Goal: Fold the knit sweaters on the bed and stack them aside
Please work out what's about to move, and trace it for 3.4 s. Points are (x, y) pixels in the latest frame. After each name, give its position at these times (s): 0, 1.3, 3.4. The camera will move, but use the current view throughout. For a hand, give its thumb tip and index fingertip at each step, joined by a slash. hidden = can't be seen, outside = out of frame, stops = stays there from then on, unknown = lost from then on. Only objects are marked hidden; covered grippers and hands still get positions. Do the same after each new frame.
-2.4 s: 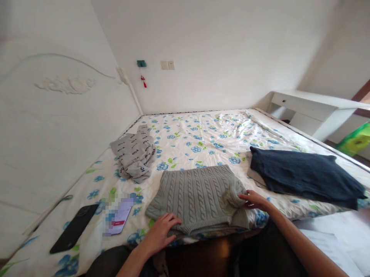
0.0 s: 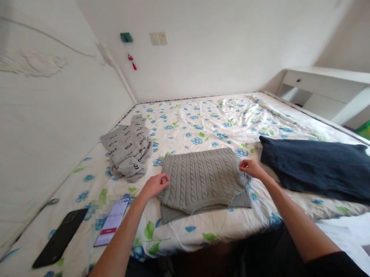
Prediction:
left hand: (166, 185)/(168, 184) (169, 217)/(160, 220) (161, 159)/(159, 157)
right hand: (241, 170)/(240, 170) (251, 204)/(256, 203) (238, 161)/(237, 158)

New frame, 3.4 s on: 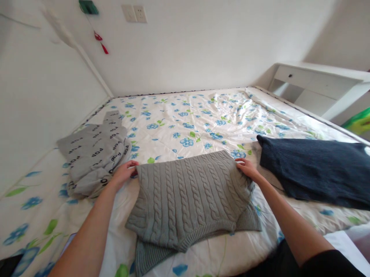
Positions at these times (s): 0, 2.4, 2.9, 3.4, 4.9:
gray-green cable-knit sweater: (191, 202) (243, 237) (298, 205) (344, 178) (344, 178)
gray POP print sweater: (95, 156) (95, 156) (95, 156) (95, 156) (194, 194)
left hand: (143, 169)/(140, 166) (155, 217)/(167, 194) (277, 159)/(262, 148) (158, 208)/(158, 199) (218, 254)/(214, 207)

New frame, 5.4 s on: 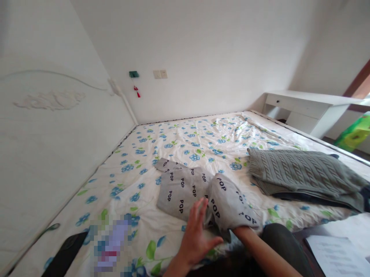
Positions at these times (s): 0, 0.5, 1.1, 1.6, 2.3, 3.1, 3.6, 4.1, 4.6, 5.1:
gray POP print sweater: (192, 196) (187, 199) (188, 203) (174, 216) (164, 213) (166, 162) (174, 180) (181, 197) (191, 208) (193, 207)
left hand: (214, 231)/(205, 201) (164, 211)/(161, 207) (176, 208)/(178, 201) (158, 198)/(155, 198) (141, 184)/(140, 187) (86, 142)/(84, 143) unknown

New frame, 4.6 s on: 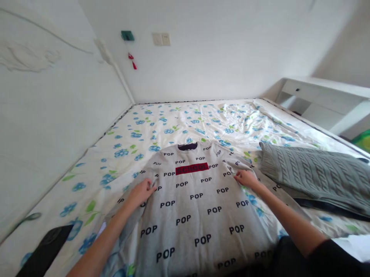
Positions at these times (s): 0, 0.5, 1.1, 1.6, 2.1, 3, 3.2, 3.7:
left hand: (154, 187)/(152, 186) (165, 259)/(176, 230) (180, 228)/(174, 227) (180, 229)/(174, 228) unknown
right hand: (236, 177)/(237, 178) (260, 209)/(263, 208) (313, 169)/(312, 169) (316, 172)/(318, 178) unknown

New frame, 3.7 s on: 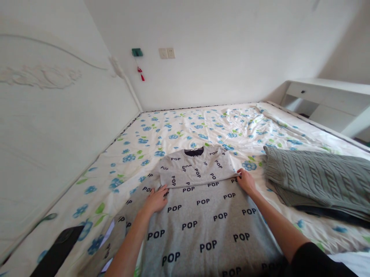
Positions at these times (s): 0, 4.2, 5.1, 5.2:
left hand: (164, 200)/(169, 191) (79, 113)/(86, 108) (160, 189)/(159, 189) (158, 187)/(156, 189)
right hand: (239, 176)/(237, 174) (231, 204)/(225, 199) (230, 177)/(230, 177) (229, 174)/(229, 173)

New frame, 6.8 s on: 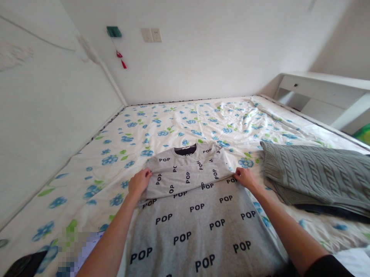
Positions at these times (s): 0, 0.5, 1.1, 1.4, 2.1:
left hand: (151, 173)/(150, 176) (147, 188)/(143, 189) (141, 200)/(139, 201) (145, 200)/(142, 191) (152, 203)/(154, 200)
right hand: (235, 175)/(236, 177) (229, 171)/(227, 165) (232, 175)/(232, 173) (231, 175)/(229, 171) (223, 162)/(224, 163)

